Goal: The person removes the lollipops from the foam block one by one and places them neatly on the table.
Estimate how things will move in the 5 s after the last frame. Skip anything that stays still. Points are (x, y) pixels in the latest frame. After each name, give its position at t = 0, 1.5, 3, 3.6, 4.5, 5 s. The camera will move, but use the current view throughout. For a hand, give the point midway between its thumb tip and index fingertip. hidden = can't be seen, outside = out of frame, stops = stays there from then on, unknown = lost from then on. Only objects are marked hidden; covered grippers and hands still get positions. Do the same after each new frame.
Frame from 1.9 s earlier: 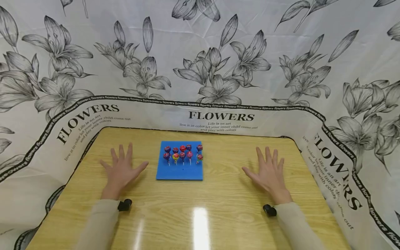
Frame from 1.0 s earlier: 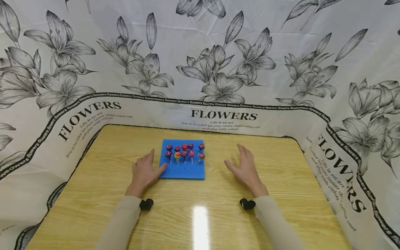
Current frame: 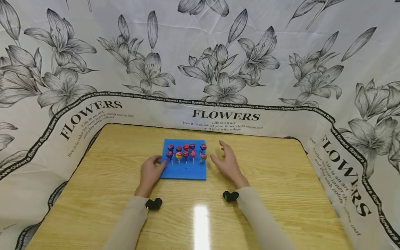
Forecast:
purple lollipop: (203, 147) (203, 148) (214, 141) (228, 143) (234, 152) (234, 155)
right hand: (221, 146) (209, 149) (221, 142) (235, 144) (240, 153) (241, 155)

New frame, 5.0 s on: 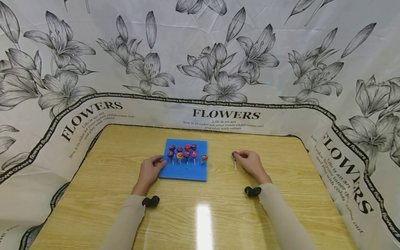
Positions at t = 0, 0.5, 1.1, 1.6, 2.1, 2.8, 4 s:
right hand: (241, 154) (243, 155) (242, 152) (240, 148) (242, 146) (225, 151) (210, 159)

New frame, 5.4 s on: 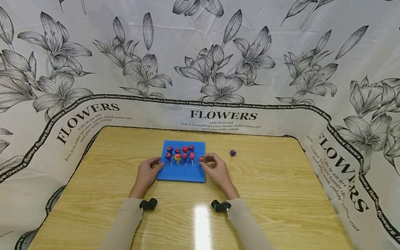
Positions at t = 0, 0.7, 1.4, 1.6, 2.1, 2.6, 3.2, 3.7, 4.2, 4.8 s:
green lollipop: (202, 159) (207, 154) (228, 143) (236, 140) (243, 145) (240, 151) (239, 154) stops
right hand: (207, 160) (213, 154) (234, 142) (241, 140) (249, 144) (246, 149) (245, 151) (245, 152) (245, 153) (246, 144)

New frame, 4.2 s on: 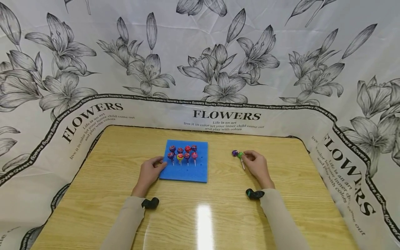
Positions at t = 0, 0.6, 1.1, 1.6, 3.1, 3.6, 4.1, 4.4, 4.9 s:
pink lollipop: (194, 156) (194, 156) (194, 156) (194, 156) (195, 154) (195, 152) (201, 146) (209, 142) (226, 138)
right hand: (248, 154) (249, 144) (233, 140) (214, 146) (200, 154) (201, 152) (206, 145) (214, 142) (232, 138)

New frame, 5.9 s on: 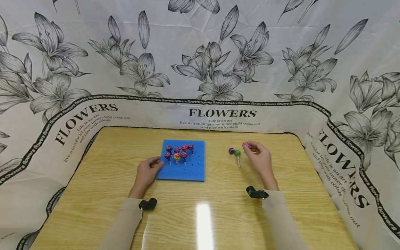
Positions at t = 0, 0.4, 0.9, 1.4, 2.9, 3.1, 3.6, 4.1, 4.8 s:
pink lollipop: (246, 145) (248, 149) (247, 152) (245, 154) stops
right hand: (250, 144) (253, 148) (252, 151) (250, 152) (249, 151) (249, 152) (249, 152) (250, 152) (249, 145)

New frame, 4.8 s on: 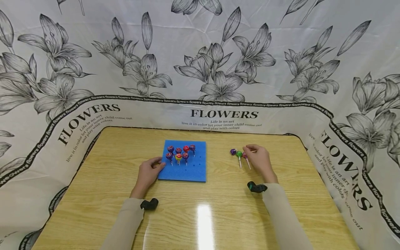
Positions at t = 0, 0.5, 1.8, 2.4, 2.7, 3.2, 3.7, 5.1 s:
right hand: (250, 146) (245, 144) (239, 154) (239, 152) (239, 152) (238, 154) (239, 153) (200, 147)

